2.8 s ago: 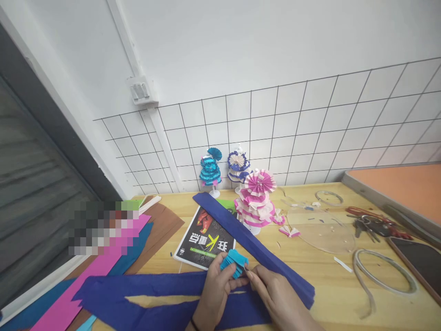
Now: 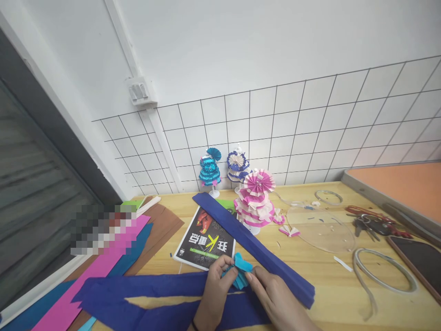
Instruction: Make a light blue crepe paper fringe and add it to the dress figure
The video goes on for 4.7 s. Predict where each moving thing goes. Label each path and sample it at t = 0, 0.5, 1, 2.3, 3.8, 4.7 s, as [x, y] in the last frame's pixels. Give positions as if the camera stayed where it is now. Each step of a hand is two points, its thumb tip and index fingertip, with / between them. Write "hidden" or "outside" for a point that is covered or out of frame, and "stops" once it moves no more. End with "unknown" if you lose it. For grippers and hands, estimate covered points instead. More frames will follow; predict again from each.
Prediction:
light blue folded crepe paper: [240, 271] [240, 274] [239, 282] [239, 281] [234, 290] [252, 296]
yellow and black thread snips: [252, 276] [251, 275] [250, 277] [250, 276] [333, 273] [333, 273]
left hand: [240, 266]/[238, 270] [238, 266]/[233, 255] [239, 268]/[239, 265] [238, 265]/[236, 272] [229, 268]/[233, 275] [248, 281]/[249, 277]
right hand: [247, 272]/[253, 292] [247, 271]/[254, 293] [247, 266]/[250, 295] [247, 267]/[254, 295] [245, 278]/[243, 293] [245, 288]/[243, 311]

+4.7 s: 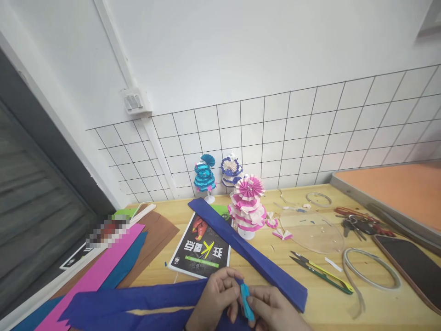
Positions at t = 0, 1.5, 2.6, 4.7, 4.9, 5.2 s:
light blue folded crepe paper: [246, 302] [245, 292] [248, 290] [236, 271] [239, 277] [248, 287]
left hand: [242, 287]/[243, 282] [247, 284]/[241, 276] [251, 296]/[245, 293] [234, 276]/[242, 277] [237, 282]/[247, 283] [253, 300]/[256, 297]
right hand: [239, 294]/[238, 317] [239, 299]/[235, 309] [251, 293]/[248, 299] unknown

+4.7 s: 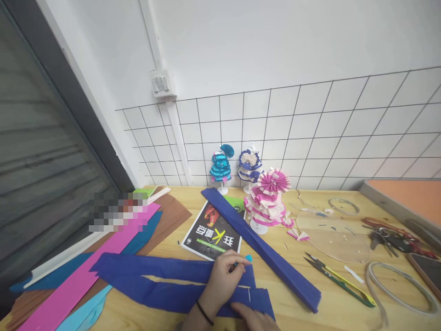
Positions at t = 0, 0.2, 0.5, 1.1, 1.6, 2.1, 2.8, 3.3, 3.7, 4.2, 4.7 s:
light blue folded crepe paper: [247, 260] [250, 266] [260, 276] [256, 278] [255, 275] [254, 275] [254, 276] [249, 273] [254, 274] stops
left hand: [245, 264]/[254, 267] [249, 270]/[259, 273] [265, 290]/[269, 287] [261, 283]/[264, 293] [263, 278]/[267, 297] [259, 272]/[257, 297] [260, 276]/[260, 296] [256, 274]/[257, 287] [254, 268]/[260, 286] [265, 288]/[261, 281] [259, 278]/[257, 277]

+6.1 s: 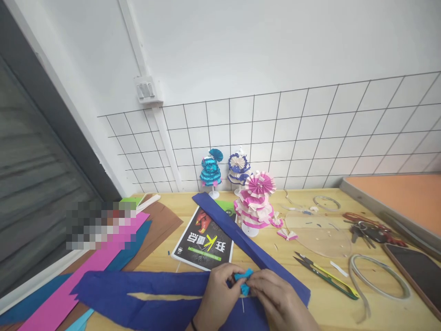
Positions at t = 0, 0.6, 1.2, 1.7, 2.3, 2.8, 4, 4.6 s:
light blue folded crepe paper: [243, 276] [245, 271] [244, 266] [242, 269] [251, 281] [259, 283] [250, 285] [249, 280]
light blue crepe paper cut piece: [245, 290] [243, 293] [245, 290] [276, 248] [283, 251] stops
yellow and black thread snips: [327, 276] [327, 276] [327, 276] [327, 276] [327, 276] [327, 276] [327, 276] [305, 283]
left hand: [242, 282]/[250, 278] [241, 277]/[246, 265] [238, 271]/[242, 257] [238, 273]/[243, 268] [246, 288]/[249, 265] [248, 295]/[247, 261] [248, 291]/[246, 258] [254, 283]/[248, 280]
right hand: [254, 289]/[243, 291] [253, 293]/[242, 297] [252, 291]/[242, 294] [286, 252]/[280, 250] [257, 282]/[248, 264] [266, 281]/[258, 264] [283, 271]/[272, 256] unknown

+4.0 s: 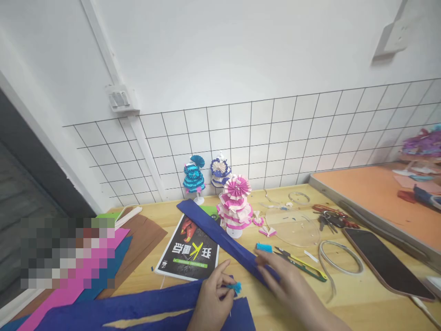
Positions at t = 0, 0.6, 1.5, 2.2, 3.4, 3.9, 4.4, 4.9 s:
light blue folded crepe paper: [236, 288] [234, 283] [239, 291] [240, 293] [240, 295] [242, 287] [240, 296] [244, 296]
yellow and black thread snips: [301, 264] [283, 275] [251, 294] [251, 296] [257, 293] [264, 285] [265, 291] [263, 290]
left hand: [234, 294]/[231, 261] [237, 285]/[233, 283] [244, 298]/[240, 295] [245, 300]/[243, 300] [241, 289]/[236, 287] [238, 285]/[230, 276] [244, 301]/[251, 298] [242, 302]/[247, 299]

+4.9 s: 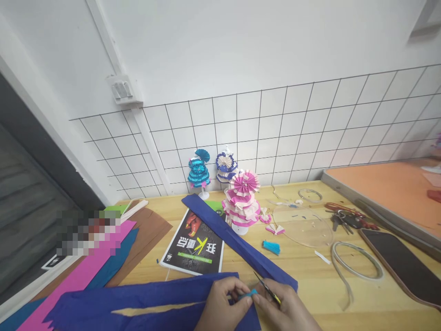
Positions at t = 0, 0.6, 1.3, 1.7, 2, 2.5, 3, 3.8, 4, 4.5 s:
yellow and black thread snips: [271, 291] [270, 294] [276, 287] [263, 292] [262, 296] [262, 296] [263, 295] [310, 273] [321, 268] [321, 268]
left hand: [247, 300]/[252, 297] [246, 300]/[255, 294] [253, 300]/[251, 288] [252, 296]/[251, 293] [254, 300]/[251, 297] [256, 301]/[254, 300] [254, 300]/[252, 298] [250, 293]/[240, 266] [257, 308]/[245, 269] [255, 301]/[243, 269]
right hand: [252, 293]/[258, 311] [254, 293]/[259, 312] [259, 284]/[260, 293] [257, 295]/[255, 303] [256, 300]/[253, 303] [256, 300]/[254, 305] [259, 293]/[257, 306] unknown

